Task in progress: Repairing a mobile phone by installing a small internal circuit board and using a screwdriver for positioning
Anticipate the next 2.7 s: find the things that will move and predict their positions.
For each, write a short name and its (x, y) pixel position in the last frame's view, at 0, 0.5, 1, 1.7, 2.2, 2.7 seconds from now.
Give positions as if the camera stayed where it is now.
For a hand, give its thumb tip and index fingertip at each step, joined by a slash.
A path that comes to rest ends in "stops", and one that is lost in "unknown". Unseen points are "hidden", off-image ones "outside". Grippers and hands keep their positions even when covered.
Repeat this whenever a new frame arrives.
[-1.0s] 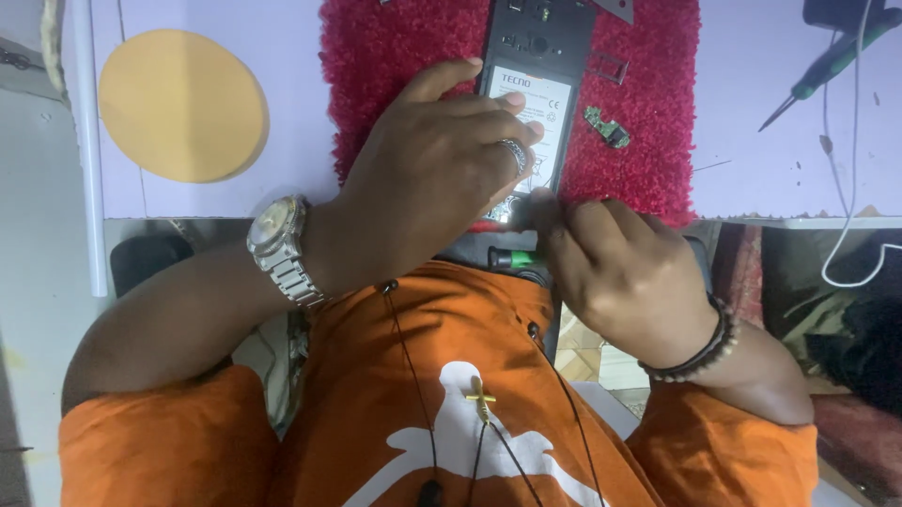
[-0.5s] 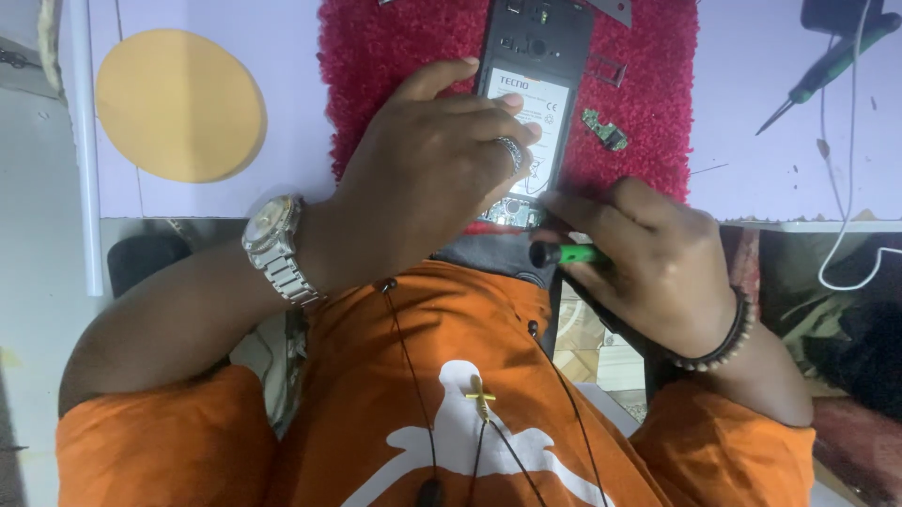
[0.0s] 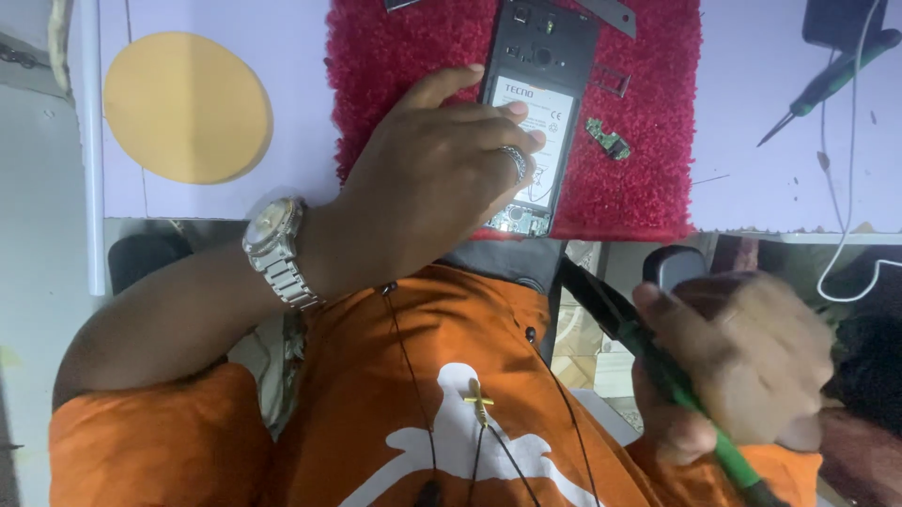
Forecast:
green and black precision screwdriver: (676, 387) (560, 341) (554, 336) (602, 304) (558, 345) (514, 321)
left hand: (522, 176)/(504, 199) (510, 191)/(508, 199) (517, 186)/(513, 201) (523, 184)/(509, 198) (505, 191)/(504, 200) (521, 188)/(505, 198)
right hand: (679, 422)/(631, 289) (534, 350)/(543, 298) (522, 331)/(537, 292) (553, 281)/(592, 293) (535, 305)/(542, 284) (503, 277)/(505, 275)

